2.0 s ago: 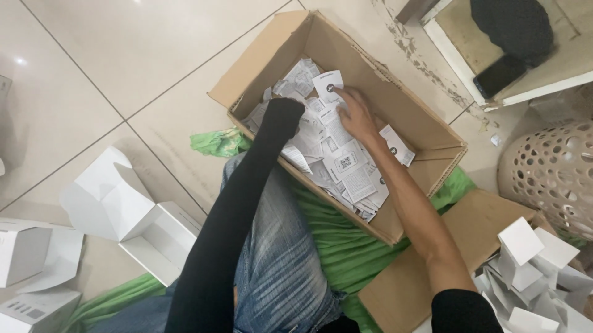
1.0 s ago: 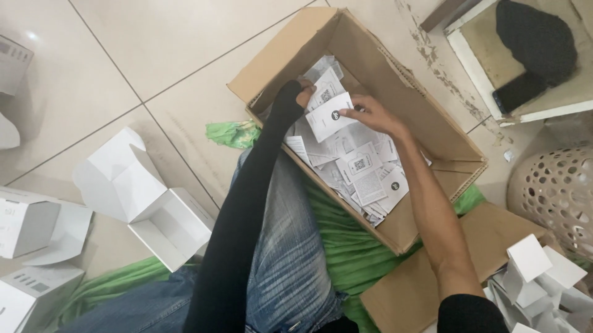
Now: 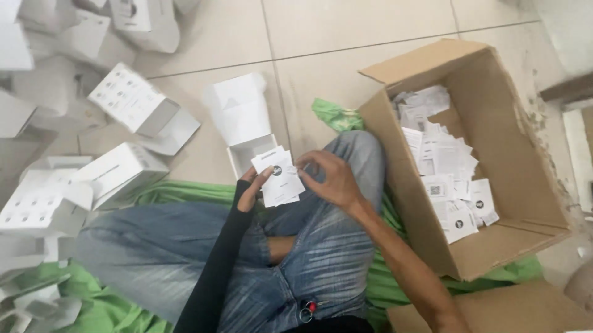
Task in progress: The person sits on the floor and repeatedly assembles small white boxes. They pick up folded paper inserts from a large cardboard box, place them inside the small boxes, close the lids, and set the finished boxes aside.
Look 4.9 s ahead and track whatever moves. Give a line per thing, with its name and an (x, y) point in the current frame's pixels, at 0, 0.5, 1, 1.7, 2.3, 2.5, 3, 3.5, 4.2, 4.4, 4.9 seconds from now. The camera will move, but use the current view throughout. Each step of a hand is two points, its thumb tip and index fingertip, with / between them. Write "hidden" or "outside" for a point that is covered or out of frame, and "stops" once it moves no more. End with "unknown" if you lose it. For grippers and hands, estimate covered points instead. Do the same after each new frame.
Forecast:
white product box with hinged lid: (250, 151) (267, 162) (250, 159) stops
bunch of white paper leaflets: (278, 176) (284, 157) (279, 151) (279, 151) hidden hidden hidden hidden hidden hidden hidden
folded white cardboard insert with slot: hidden hidden outside outside (193, 227) (240, 181) stops
white cardboard tray insert with round hole: hidden hidden outside outside outside outside outside outside outside outside (210, 194)
left hand: (263, 170)/(266, 161) (272, 166)/(266, 164) (85, 259)/(55, 239) outside (163, 234)/(154, 216) (217, 184)/(212, 169) (190, 207)/(177, 189) outside outside outside (175, 234)/(165, 196)
right hand: (306, 169)/(305, 158) (282, 172)/(276, 148) (124, 232)/(102, 220) outside (206, 213)/(199, 184) (256, 168)/(248, 152) (239, 178)/(229, 171) outside outside outside (254, 168)/(253, 160)

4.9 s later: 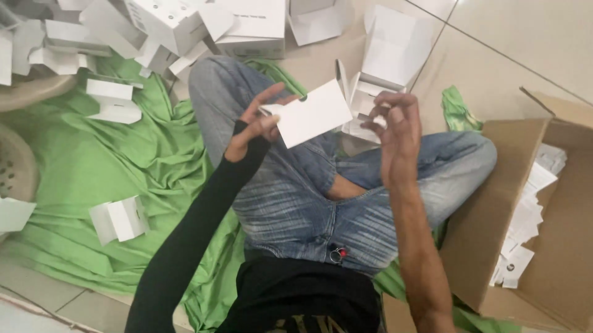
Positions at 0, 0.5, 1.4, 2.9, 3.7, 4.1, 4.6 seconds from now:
white product box with hinged lid: (372, 102) (372, 102) (372, 102) (395, 78) (402, 79) (380, 80) (380, 64)
white cardboard tray insert with round hole: (313, 113) (378, 94) (397, 84) (390, 81) hidden hidden hidden
left hand: (274, 127)/(279, 87) (353, 87)/(359, 52) (373, 86)/(382, 45) (397, 49)/(400, 13) (375, 83)/(394, 36) (372, 68)/(362, 40) (355, 94)/(355, 71)
right hand: (392, 115)/(385, 107) (420, 104)/(426, 62) (419, 102)/(432, 58) (428, 59)/(450, 39) (411, 93)/(433, 57) (411, 74)/(418, 59) (377, 106)/(393, 86)

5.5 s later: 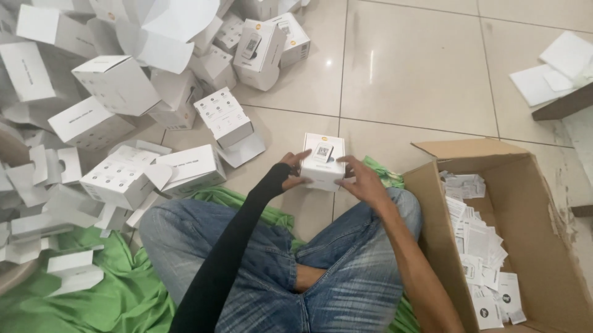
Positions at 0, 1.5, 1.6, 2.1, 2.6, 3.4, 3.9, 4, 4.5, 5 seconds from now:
white product box with hinged lid: (190, 170) (174, 156) (214, 161) (294, 189) (299, 181) (292, 179) stops
bunch of white paper leaflets: hidden hidden hidden hidden hidden hidden hidden hidden (501, 188) (532, 182)
left hand: (311, 176)/(307, 148) (184, 180)/(152, 155) (199, 178)/(180, 153) (291, 234)/(295, 197) (282, 154)/(285, 145) (415, 188)/(443, 170) (441, 195)/(458, 175) (442, 194)/(458, 174) (491, 192)/(483, 179) (474, 172)/(480, 149)
right hand: (334, 178)/(337, 160) (205, 199)/(213, 175) (228, 186)/(239, 164) (310, 191)/(315, 182) (321, 190)/(323, 178) (477, 216)/(486, 200) (453, 211)/(473, 192) (456, 212)/(468, 195) (491, 199)/(486, 195) (519, 195)/(514, 192)

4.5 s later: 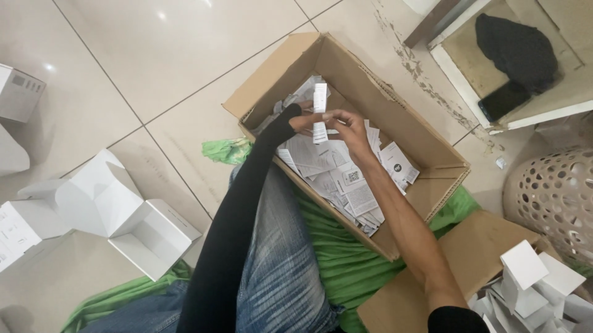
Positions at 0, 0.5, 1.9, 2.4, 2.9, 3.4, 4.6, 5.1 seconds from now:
white product box with hinged lid: (150, 236) (150, 236) (150, 236) (150, 236) (162, 248) (149, 246) stops
bunch of white paper leaflets: (321, 113) (335, 93) (273, 131) (211, 248) (198, 217) (187, 197) stops
left hand: (322, 115)/(316, 100) (302, 103)/(292, 77) (274, 133)/(277, 121) (205, 245)/(205, 234) (186, 225)/(176, 219) outside unknown
right hand: (327, 120)/(324, 117) (341, 104)/(339, 102) (330, 110)/(326, 99) (206, 249)/(200, 241) (182, 261)/(162, 237) outside outside outside

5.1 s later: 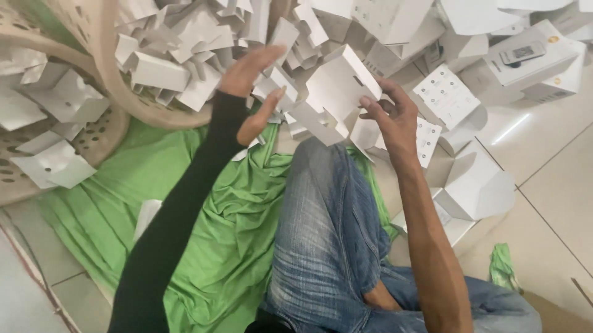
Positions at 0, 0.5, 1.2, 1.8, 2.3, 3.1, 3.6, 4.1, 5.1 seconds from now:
folded white cardboard insert with slot: (338, 91) (458, 226) (448, 232) (425, 212) stops
white cardboard tray insert with round hole: hidden hidden hidden hidden hidden hidden (178, 235) (168, 232) (401, 260)
beige perforated laundry basket: (51, 116) (51, 116) (51, 116) (51, 116) (9, 187) outside outside (225, 194) (225, 194)
left hand: (273, 88)/(274, 49) (460, 208)/(477, 186) (458, 218)/(468, 209) (423, 205)/(430, 192) unknown
right hand: (365, 101)/(370, 82) (487, 231)/(496, 210) (476, 244)/(488, 232) (459, 214)/(459, 205) (244, 198)/(231, 188) (203, 265)/(178, 247) (213, 244)/(195, 228) (163, 232)/(150, 200) (424, 235)/(409, 187)

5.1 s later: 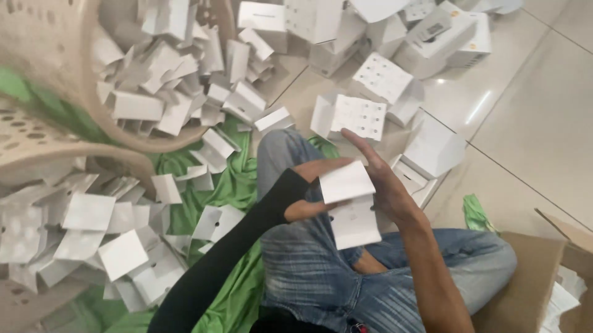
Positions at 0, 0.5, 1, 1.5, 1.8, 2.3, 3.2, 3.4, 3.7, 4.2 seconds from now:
white product box with hinged lid: (415, 176) (415, 176) (415, 176) (415, 176) (422, 190) (432, 192) (448, 186) (451, 186) (446, 187) (432, 180)
white cardboard tray insert with round hole: (350, 203) (441, 202) (435, 182) (425, 187) (418, 189) (425, 194) (439, 188) (439, 188) hidden hidden
left hand: (341, 201)/(344, 150) (416, 199)/(417, 161) (415, 182)/(423, 151) (403, 190)/(420, 160) (408, 180)/(409, 144) (408, 195)/(428, 149) (423, 173)/(447, 146) (428, 173)/(448, 145) (412, 182)/(427, 143) (417, 183)/(412, 149)
right hand: (360, 173)/(344, 141) (453, 235)/(489, 201) (445, 209)/(465, 181) (431, 212)/(456, 183) (433, 202)/(470, 184) (426, 207)/(468, 177) (466, 195)/(481, 174) (464, 196)/(480, 176) (466, 210)/(488, 185) (446, 193)/(468, 177)

